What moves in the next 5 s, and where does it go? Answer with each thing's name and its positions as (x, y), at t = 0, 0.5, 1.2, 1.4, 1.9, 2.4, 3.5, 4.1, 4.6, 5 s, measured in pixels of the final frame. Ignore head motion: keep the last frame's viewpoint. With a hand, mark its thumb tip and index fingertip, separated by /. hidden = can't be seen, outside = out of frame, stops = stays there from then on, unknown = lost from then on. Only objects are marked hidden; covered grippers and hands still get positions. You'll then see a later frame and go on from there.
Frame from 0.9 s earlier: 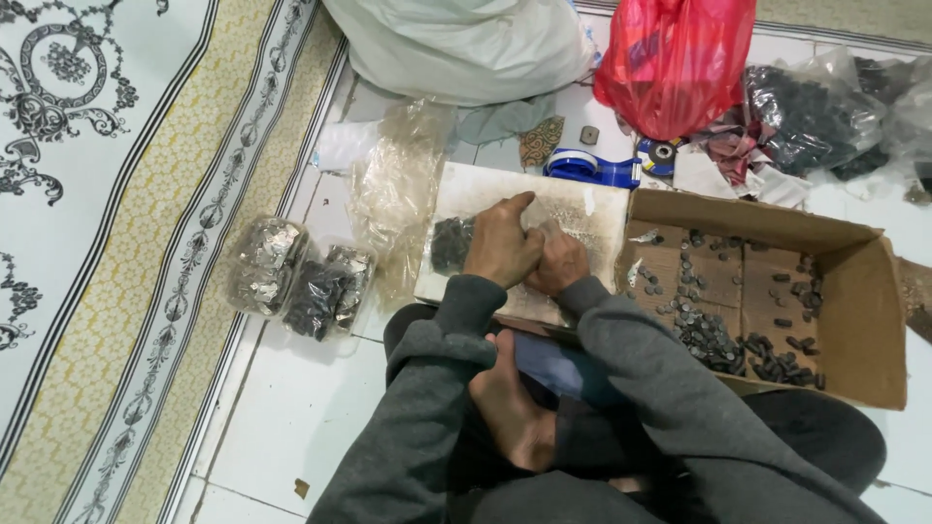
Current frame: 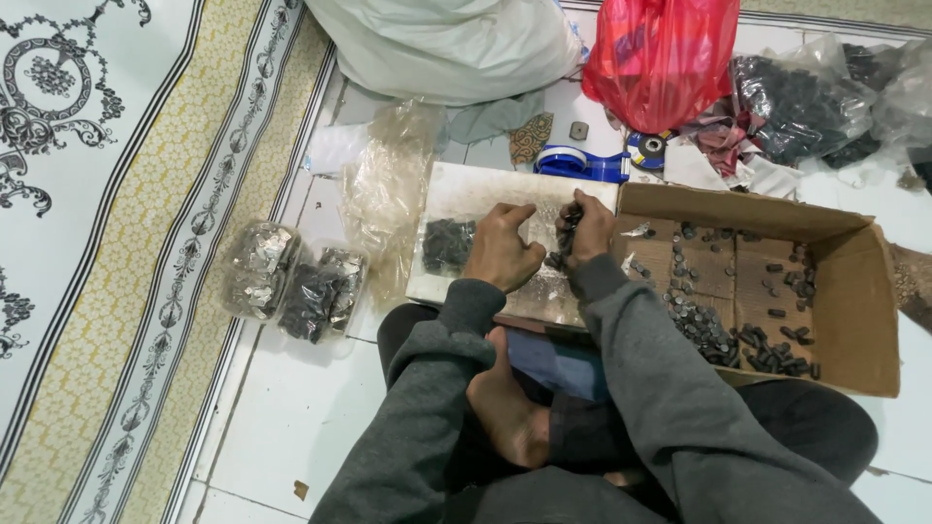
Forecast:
small clear plastic bag of black pieces: (453, 245) (453, 245) (451, 245) (451, 245) (454, 246) (449, 246) (445, 245) (443, 245) (456, 193) (457, 195)
handful of small black pieces: (565, 233) (549, 214) (541, 226) (541, 227) (537, 227) (523, 233) hidden hidden hidden hidden
small bunch of black oval pieces: hidden hidden hidden hidden hidden hidden (545, 261) (545, 261) (545, 261) (507, 233)
left hand: (532, 248)/(533, 211) (533, 248)/(530, 206) (534, 247)/(526, 208) (534, 245)/(525, 207) (530, 248)/(526, 209) (521, 239)/(518, 206) (523, 254)/(516, 207) (511, 244)/(516, 208) (452, 206)/(451, 167) (453, 208)/(452, 171)
right hand: (582, 189)/(576, 208) (565, 179)/(560, 193) (553, 207)/(556, 209) (559, 210)/(557, 209) (560, 224)/(541, 214) (593, 213)/(553, 153) (522, 226)/(527, 214) (526, 227)/(526, 217) (504, 274)/(542, 224) (494, 245)/(496, 232)

